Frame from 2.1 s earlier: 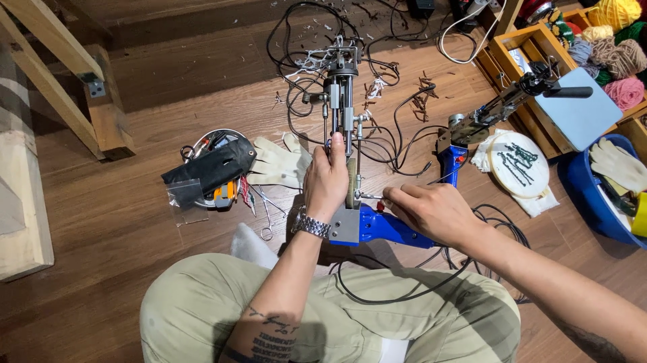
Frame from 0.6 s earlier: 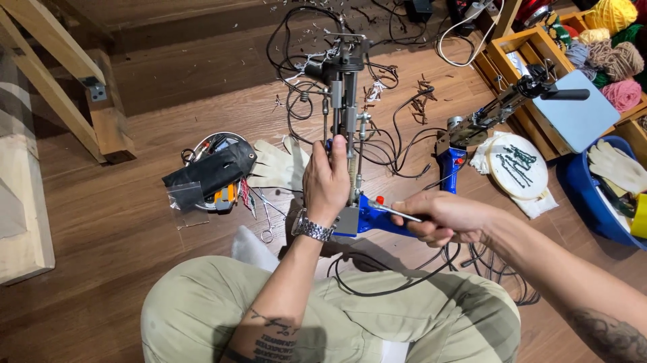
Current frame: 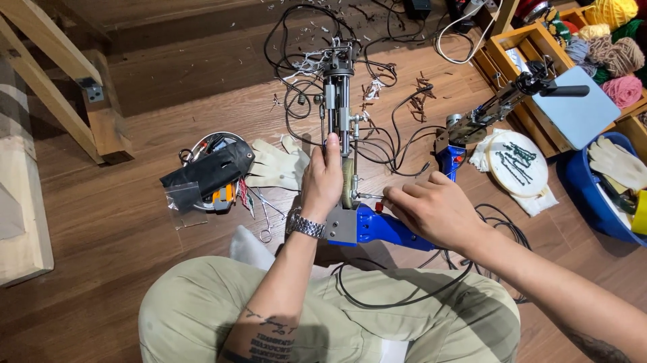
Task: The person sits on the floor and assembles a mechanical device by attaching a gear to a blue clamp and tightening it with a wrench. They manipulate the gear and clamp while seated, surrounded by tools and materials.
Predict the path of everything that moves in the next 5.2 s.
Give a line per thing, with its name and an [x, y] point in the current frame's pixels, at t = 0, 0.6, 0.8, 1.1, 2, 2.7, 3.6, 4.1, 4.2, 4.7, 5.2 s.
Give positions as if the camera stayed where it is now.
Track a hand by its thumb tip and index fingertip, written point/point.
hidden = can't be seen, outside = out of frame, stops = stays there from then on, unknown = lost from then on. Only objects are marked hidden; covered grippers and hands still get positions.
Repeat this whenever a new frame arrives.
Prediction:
blue-handled tufting gun with cream gear: [346, 161] [347, 161] [348, 161] [352, 158] [359, 162] stops
small silver wrench: [381, 198] [381, 200] [383, 200] [392, 207] [390, 203] [394, 206] [390, 201] [391, 205] [392, 205] [393, 203] [388, 199]
left hand: [335, 134]/[324, 152] [335, 135]/[323, 152] [335, 137]/[332, 152] [341, 136]/[337, 146] [352, 148]/[346, 153] [350, 145]/[350, 149] [345, 143]/[343, 152] [346, 143]/[347, 149] [350, 145]/[346, 149] [345, 140]/[331, 146] [345, 138]/[331, 146]
right hand: [391, 203]/[396, 202] [387, 204]/[388, 209] [384, 195]/[389, 213] [388, 197]/[393, 215] [405, 209]/[400, 204] [399, 214]/[393, 202] [399, 209]/[394, 203] [398, 204]/[395, 216] [396, 209]/[393, 215] [397, 211]/[388, 197] [396, 202]/[391, 196]

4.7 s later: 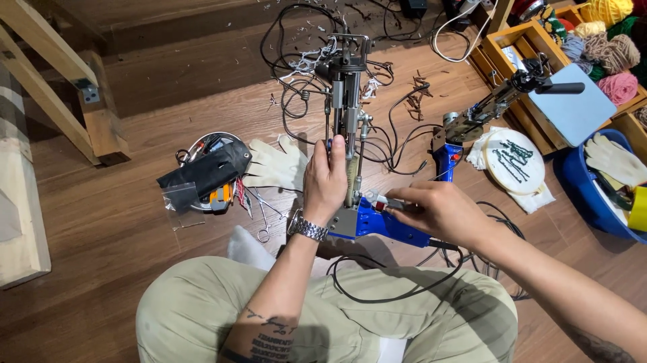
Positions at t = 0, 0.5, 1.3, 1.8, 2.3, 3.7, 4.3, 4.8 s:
left hand: [339, 140]/[326, 146] [339, 138]/[326, 146] [337, 138]/[326, 146] [337, 138]/[328, 147] [335, 135]/[320, 150] [336, 137]/[322, 149] [345, 140]/[335, 150] [346, 138]/[342, 156]
right hand: [392, 210]/[383, 196] [391, 201]/[386, 195] [383, 199]/[379, 204] [392, 209]/[382, 196] [392, 207]/[391, 205] [392, 199]/[390, 202] [383, 201]/[390, 221] [388, 207]/[382, 201]

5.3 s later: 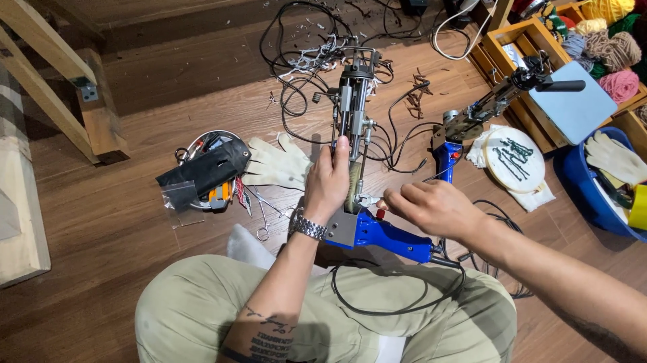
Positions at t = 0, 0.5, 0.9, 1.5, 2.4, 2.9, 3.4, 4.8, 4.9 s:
left hand: [343, 139]/[337, 156] [342, 135]/[329, 151] [340, 135]/[327, 150] [343, 136]/[328, 152] [336, 135]/[324, 151] [342, 135]/[327, 145] [328, 132]/[336, 155] [369, 159]/[338, 165] [367, 159]/[336, 165]
right hand: [390, 204]/[394, 196] [389, 200]/[392, 192] [386, 200]/[389, 190] [384, 200]/[389, 190] [380, 201]/[403, 213] [377, 199]/[401, 216] [386, 203]/[394, 198] [385, 200]/[405, 199] [384, 203]/[401, 199]

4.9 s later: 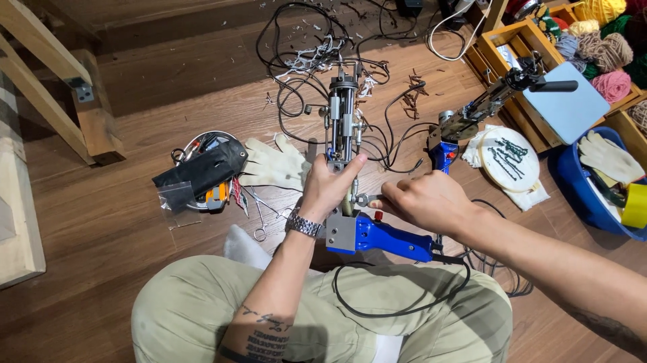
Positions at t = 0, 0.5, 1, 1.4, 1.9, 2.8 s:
blue-handled tufting gun with cream gear: [346, 171] [349, 174] [345, 173] [336, 165] [333, 164] [346, 153]
small silver wrench: [381, 200] [383, 203] [379, 201] [398, 175] [381, 188] hidden
left hand: [364, 158]/[333, 164] [369, 162]/[340, 168] [371, 165]/[346, 172] [340, 139]/[344, 152] [302, 133]/[340, 146] [288, 139]/[306, 150]
right hand: [380, 201]/[398, 198] [381, 205]/[402, 207] [377, 203]/[400, 205] [399, 190]/[403, 188] [370, 197]/[381, 190] [377, 220]/[359, 201]

